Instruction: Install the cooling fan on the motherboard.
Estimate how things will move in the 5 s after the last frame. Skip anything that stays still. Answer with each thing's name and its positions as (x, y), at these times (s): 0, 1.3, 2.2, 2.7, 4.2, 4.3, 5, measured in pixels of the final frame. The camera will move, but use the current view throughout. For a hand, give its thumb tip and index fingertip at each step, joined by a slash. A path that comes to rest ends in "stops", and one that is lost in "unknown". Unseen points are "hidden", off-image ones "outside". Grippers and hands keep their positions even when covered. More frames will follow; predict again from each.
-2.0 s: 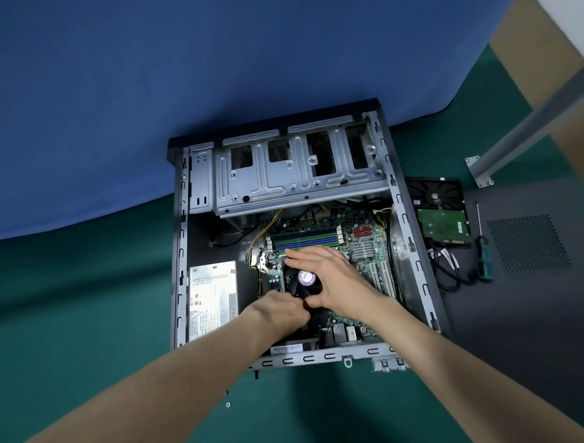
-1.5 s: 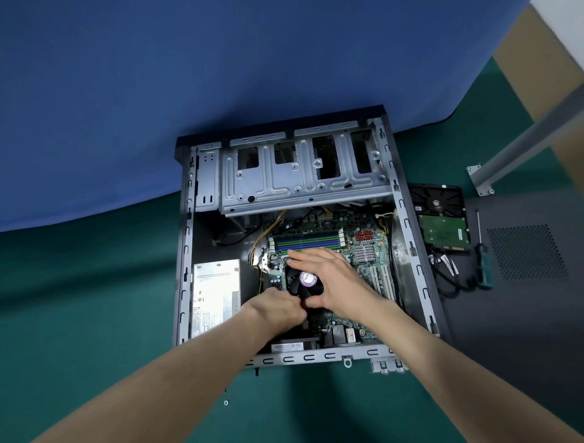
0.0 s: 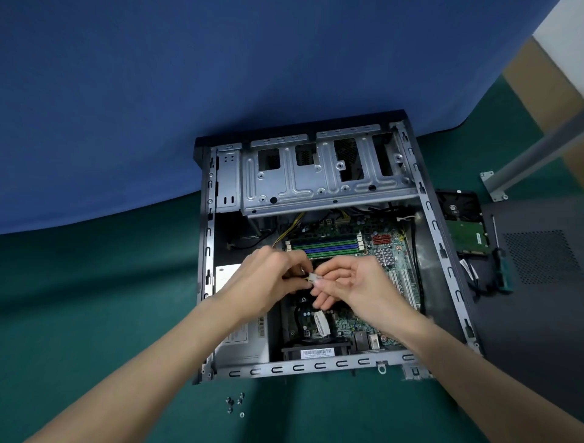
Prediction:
yellow and black power cable with white connector: (281, 241) (281, 238) (281, 237) (272, 251) (271, 258) stops
left hand: (312, 285)/(312, 271) (301, 277)/(316, 277) (295, 272)/(303, 272) (299, 301)/(306, 302) (310, 308)/(309, 316) stops
right hand: (313, 283)/(314, 276) (320, 293)/(319, 294) (326, 293)/(319, 283) (336, 273)/(329, 256) (327, 311)/(306, 259) stops

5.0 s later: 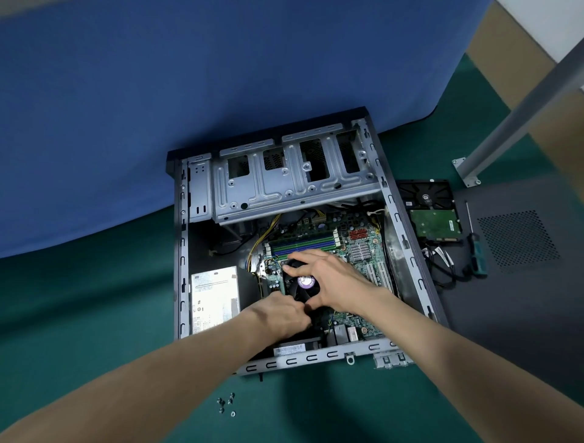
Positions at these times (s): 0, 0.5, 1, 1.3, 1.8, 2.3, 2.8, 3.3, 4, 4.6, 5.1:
left hand: (292, 310)/(292, 312) (290, 309)/(293, 311) (285, 312)/(292, 315) (269, 306)/(276, 310) (280, 304)/(283, 311) (284, 309)/(287, 305) (279, 314)/(293, 312) (283, 309)/(288, 306) (287, 310)/(291, 308) (293, 306)/(298, 306) (295, 311)/(295, 311)

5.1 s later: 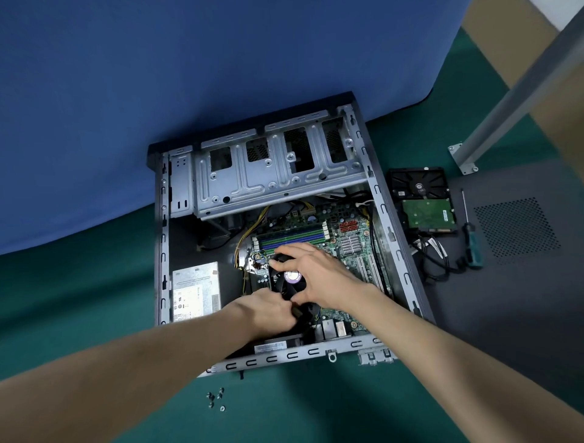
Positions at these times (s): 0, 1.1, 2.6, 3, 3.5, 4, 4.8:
left hand: (282, 306)/(283, 306) (255, 298)/(266, 301) (268, 304)/(279, 301) (252, 286)/(264, 285) (261, 303)/(264, 284) (269, 304)/(269, 290) (265, 296)/(276, 294)
right hand: (291, 297)/(269, 257) (285, 300)/(267, 256) (302, 319)/(304, 330) (302, 322)/(283, 318) (297, 317)/(277, 314) (305, 312)/(272, 323) (312, 315)/(280, 317)

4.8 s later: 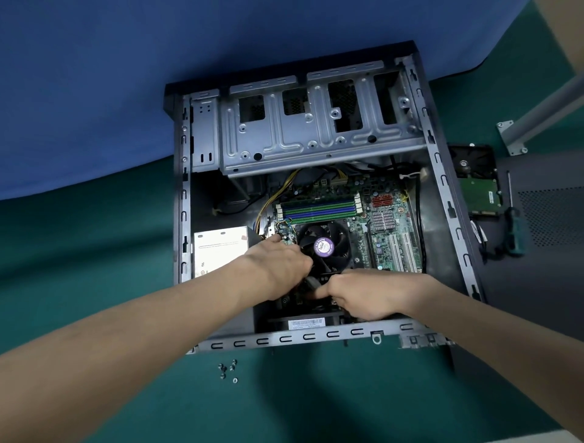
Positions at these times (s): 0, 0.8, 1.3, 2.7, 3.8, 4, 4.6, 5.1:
left hand: (291, 268)/(302, 266) (292, 269)/(302, 273) (301, 275)/(306, 272) (300, 275)/(306, 273) (300, 279)/(308, 276) (298, 276)/(303, 274) (300, 275)/(308, 276) (305, 282)/(314, 281)
right hand: (342, 291)/(304, 292) (339, 288)/(314, 289) (340, 266)/(320, 280) (322, 271)/(296, 218) (319, 276)/(295, 221) stops

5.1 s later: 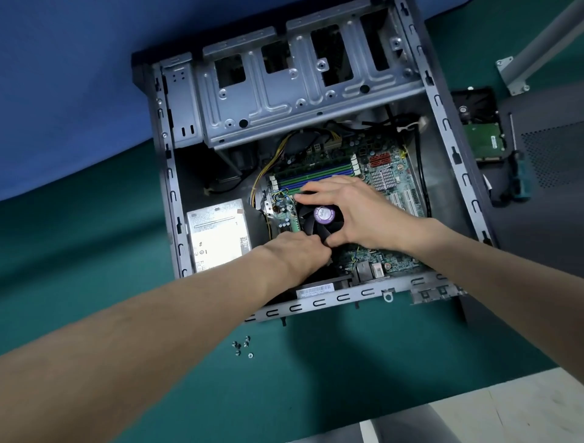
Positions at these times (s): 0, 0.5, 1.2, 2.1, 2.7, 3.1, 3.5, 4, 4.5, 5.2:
left hand: (309, 252)/(318, 251) (307, 253)/(307, 259) (307, 250)/(314, 251) (307, 250)/(309, 247) (312, 255)/(315, 256) (306, 259)/(308, 258) (307, 254)/(312, 254) (302, 260)/(308, 263) (305, 254)/(309, 262) (302, 261)/(299, 268)

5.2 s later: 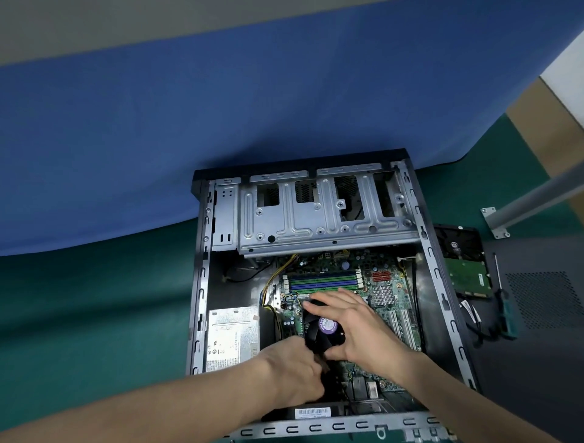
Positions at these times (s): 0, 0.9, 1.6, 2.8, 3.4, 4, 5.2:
yellow and black power cable with white connector: (264, 294) (291, 346) (261, 296) (266, 294) stops
left hand: (302, 370)/(298, 375) (292, 303)/(298, 296) (290, 334)/(300, 335) (288, 348)/(301, 340) (286, 345)/(301, 337) (295, 351)/(303, 346) (291, 347)/(307, 351)
right hand: (317, 353)/(300, 294) (329, 344)/(321, 345) (326, 370)/(304, 362) (330, 370)/(313, 359) (319, 357)/(301, 297) (319, 355)/(300, 297) (320, 352)/(301, 297)

